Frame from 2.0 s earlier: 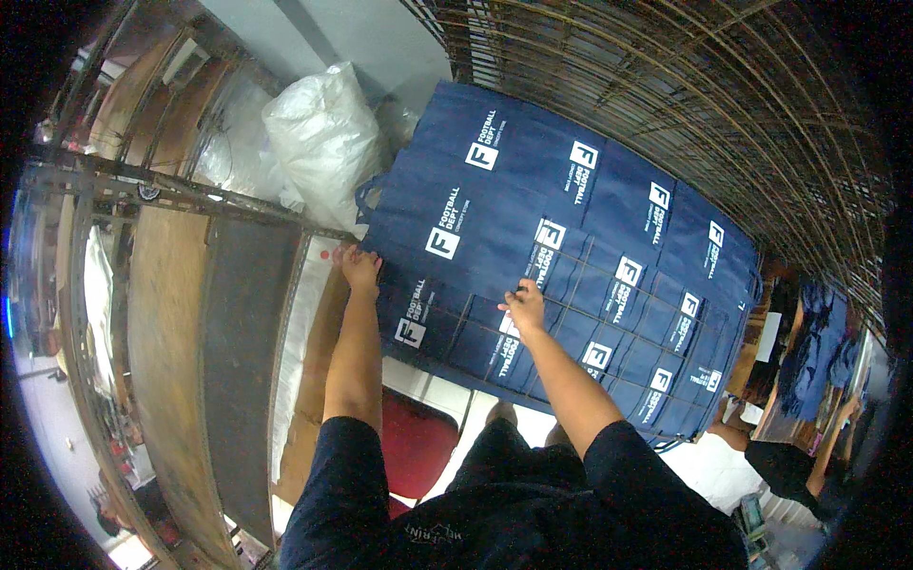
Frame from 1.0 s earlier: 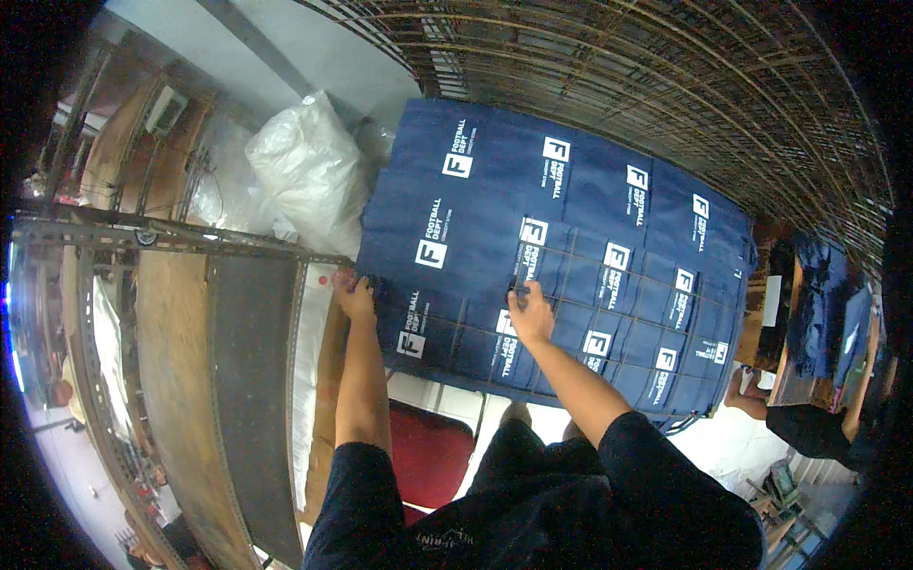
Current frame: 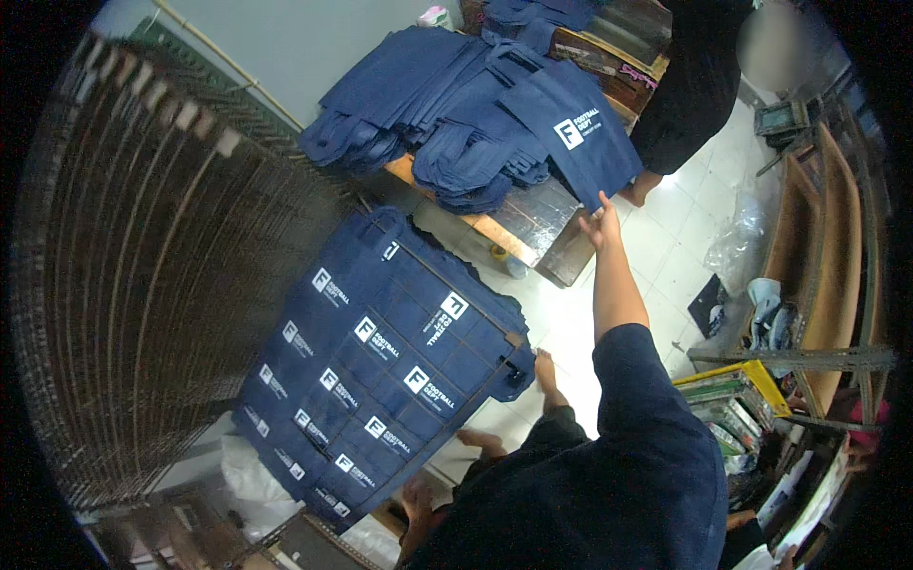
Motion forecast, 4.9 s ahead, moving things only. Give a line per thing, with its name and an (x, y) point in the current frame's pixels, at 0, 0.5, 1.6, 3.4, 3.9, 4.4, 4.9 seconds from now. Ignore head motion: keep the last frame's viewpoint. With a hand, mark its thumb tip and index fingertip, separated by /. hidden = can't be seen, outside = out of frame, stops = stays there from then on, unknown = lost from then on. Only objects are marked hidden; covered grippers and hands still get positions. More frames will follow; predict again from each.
navy printed tote bag: (573, 131) (650, 128) (347, 404) (309, 432) (310, 424) stops
left hand: (425, 484)/(411, 474) (460, 344)/(429, 314) (306, 405)/(313, 377) (334, 463)/(327, 465) (336, 476)/(328, 483) (434, 490)/(418, 491) (446, 547)/(435, 552)
right hand: (602, 197)/(600, 204) (681, 101)/(655, 65) (529, 323)/(495, 375) (359, 366)/(382, 340) (409, 350)/(420, 330) (540, 185)/(545, 182) (592, 79)/(603, 88)

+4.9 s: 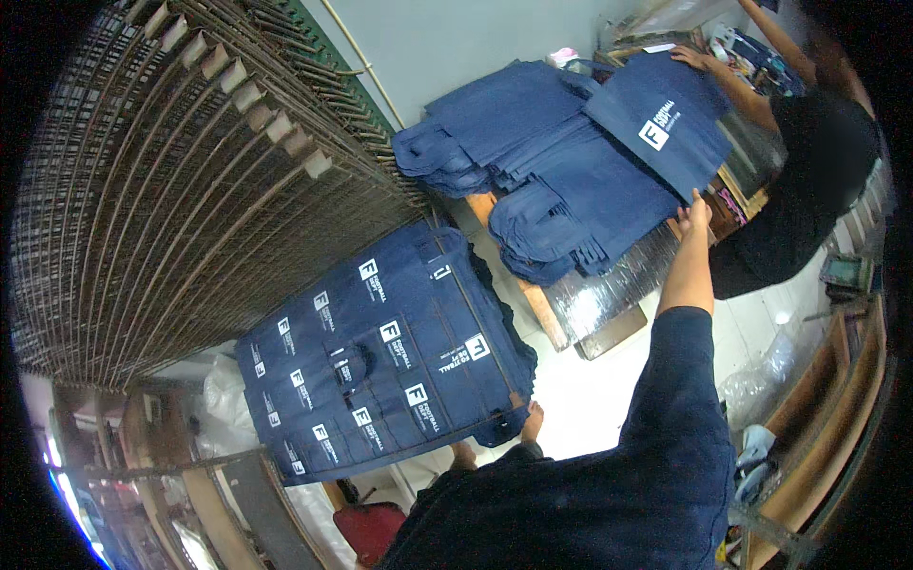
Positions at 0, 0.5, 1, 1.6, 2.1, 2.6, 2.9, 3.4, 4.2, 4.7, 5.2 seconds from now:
navy printed tote bag: (659, 123) (656, 126) (592, 437) (456, 441) (356, 424) (308, 385) (340, 370) stops
left hand: (372, 542)/(361, 542) (372, 448)/(359, 439) (521, 407)/(462, 288) (424, 383)/(423, 336) (326, 434)/(311, 411) (296, 412)/(293, 400) (334, 404)/(328, 400) (339, 410)/(332, 406) (336, 416)/(323, 417) (377, 473)/(369, 468) (379, 511)/(372, 507)
right hand: (685, 186)/(692, 197) (699, 149)/(705, 121) (739, 329)/(682, 292) (631, 386)/(614, 425) (496, 402)/(490, 390) (410, 319)/(410, 312) (434, 321)/(448, 312) (430, 329)/(439, 323) (438, 340)/(460, 329) (577, 290)/(585, 284) (704, 238)/(694, 247)

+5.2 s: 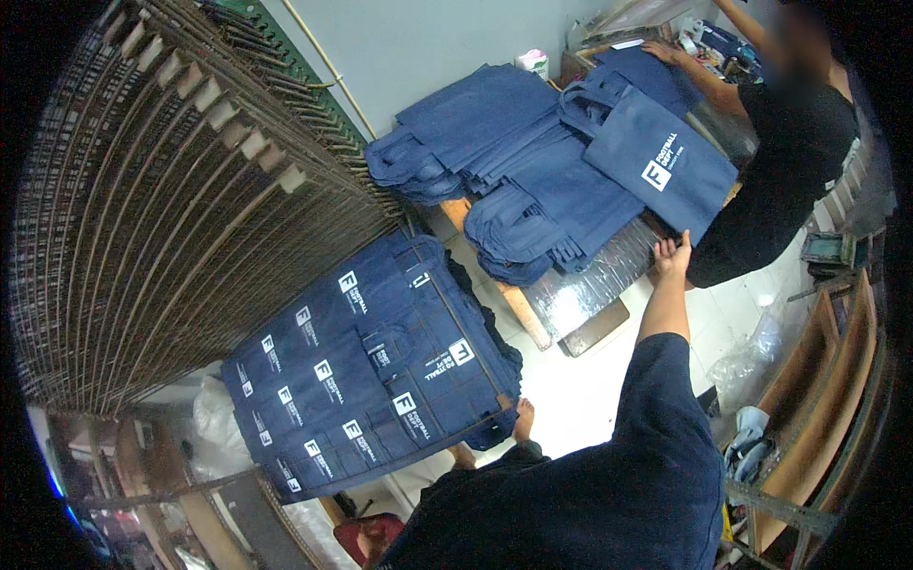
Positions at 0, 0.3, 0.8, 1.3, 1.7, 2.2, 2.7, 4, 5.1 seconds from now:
navy printed tote bag: (659, 160) (668, 152) (508, 401) (464, 423) (396, 423) (371, 366) (392, 350) (379, 353) (379, 353)
left hand: (378, 519)/(370, 516) (371, 479)/(364, 474) (475, 395)/(424, 349) (436, 402)/(434, 371) (384, 419)/(354, 379) (341, 407)/(327, 380) (372, 398)/(365, 390) (364, 408)/(349, 400) (400, 466)/(392, 464)
right hand: (687, 229)/(677, 239) (712, 186)/(727, 181) (615, 338)/(574, 335) (631, 297)/(631, 294) (552, 393)/(517, 422) (470, 338)/(467, 326) (472, 351)/(480, 323) (475, 359)/(490, 345) (548, 218)/(550, 223)

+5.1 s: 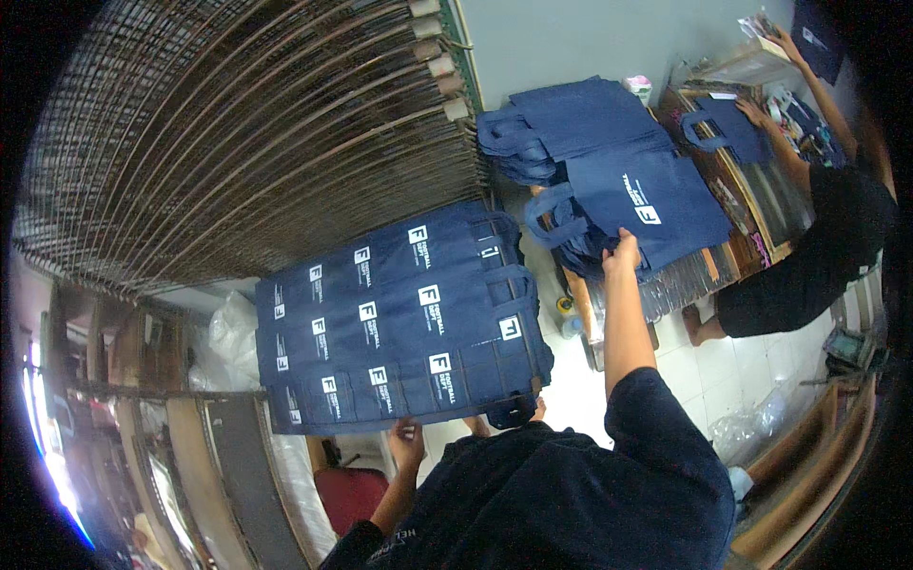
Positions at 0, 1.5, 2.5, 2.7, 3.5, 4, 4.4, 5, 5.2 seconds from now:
navy printed tote bag: (642, 202) (346, 423) (291, 402) stops
left hand: (420, 420)/(411, 416) (303, 428)/(303, 409) (308, 435)/(298, 435) (308, 434)/(298, 434) (308, 433)/(298, 435) (308, 432)/(297, 432) (308, 431)/(300, 434) (380, 473)/(373, 463) (397, 480)/(392, 472)
right hand: (625, 228)/(625, 233) (414, 408)/(407, 392) (340, 414)/(344, 401) (340, 412)/(343, 400) (351, 400)/(355, 390) (372, 387)/(377, 376) (387, 386)/(392, 374) (553, 343)/(555, 339) (636, 289)/(642, 286)

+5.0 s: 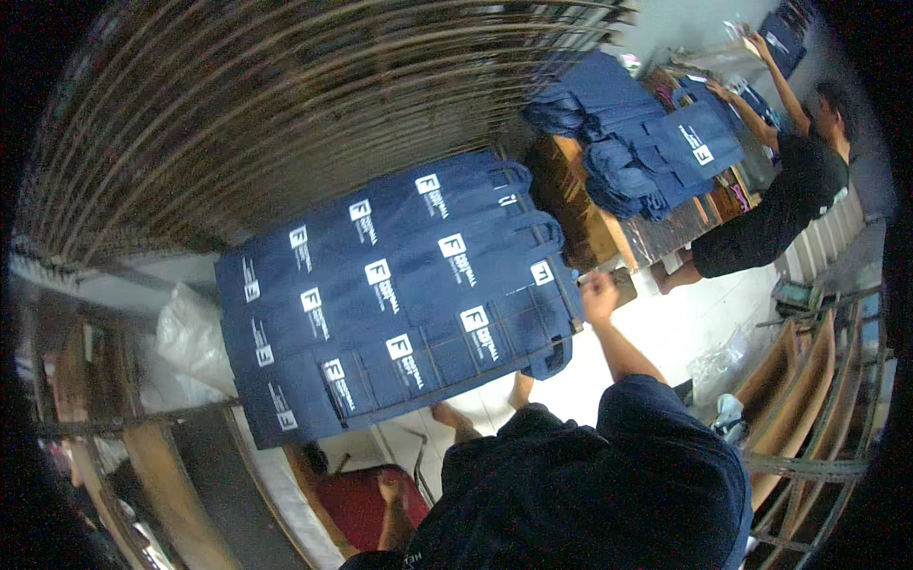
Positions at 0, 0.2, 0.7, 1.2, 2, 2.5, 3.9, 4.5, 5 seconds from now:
navy printed tote bag: (693, 144) (693, 144) (695, 149) (707, 172) (694, 366) (330, 382) (334, 391) stops
left hand: (395, 473)/(383, 463) (421, 475)/(410, 467) (415, 466)/(402, 456) (569, 261)/(560, 274) (597, 301)/(602, 306) (314, 410)/(310, 414) (331, 424)/(327, 427) (335, 428)/(329, 431) (352, 439)/(342, 443)
right hand: (589, 283)/(590, 279) (653, 228)/(656, 226) (628, 176)/(632, 157) (722, 204)/(718, 187) (795, 381)/(784, 359) (539, 313)/(517, 310) (435, 344)/(423, 339) (445, 348)/(433, 341) (534, 355)/(527, 338)

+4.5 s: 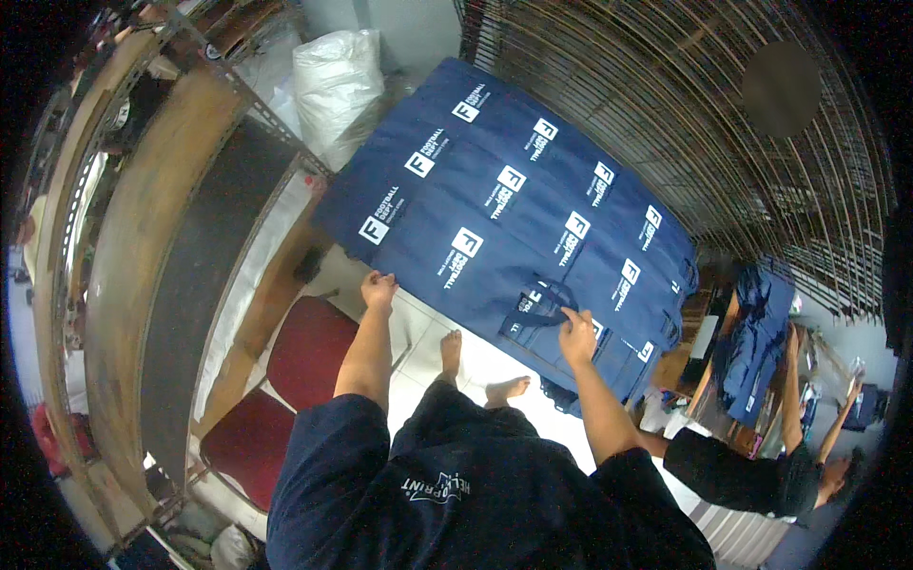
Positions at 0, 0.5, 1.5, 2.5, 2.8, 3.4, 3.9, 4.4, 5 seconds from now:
navy printed tote bag: hidden (762, 387) (773, 392) (763, 422) (760, 367) (709, 358) (603, 368) (564, 307) (531, 305)
left hand: (392, 274)/(381, 269) (383, 293)/(367, 286) (486, 409)/(465, 396) (663, 291)/(686, 290) (753, 297)/(752, 302) (697, 314)/(689, 274) (520, 303)/(506, 293) (476, 299)/(470, 291) (448, 301)/(439, 292)
right hand: (568, 324)/(565, 311) (595, 390)/(601, 375) (747, 409)/(745, 410) (796, 455)/(805, 412) (750, 441)/(756, 427) (687, 441)/(659, 404) (674, 376)/(661, 372) (626, 370)/(626, 365) (600, 365)/(600, 360)

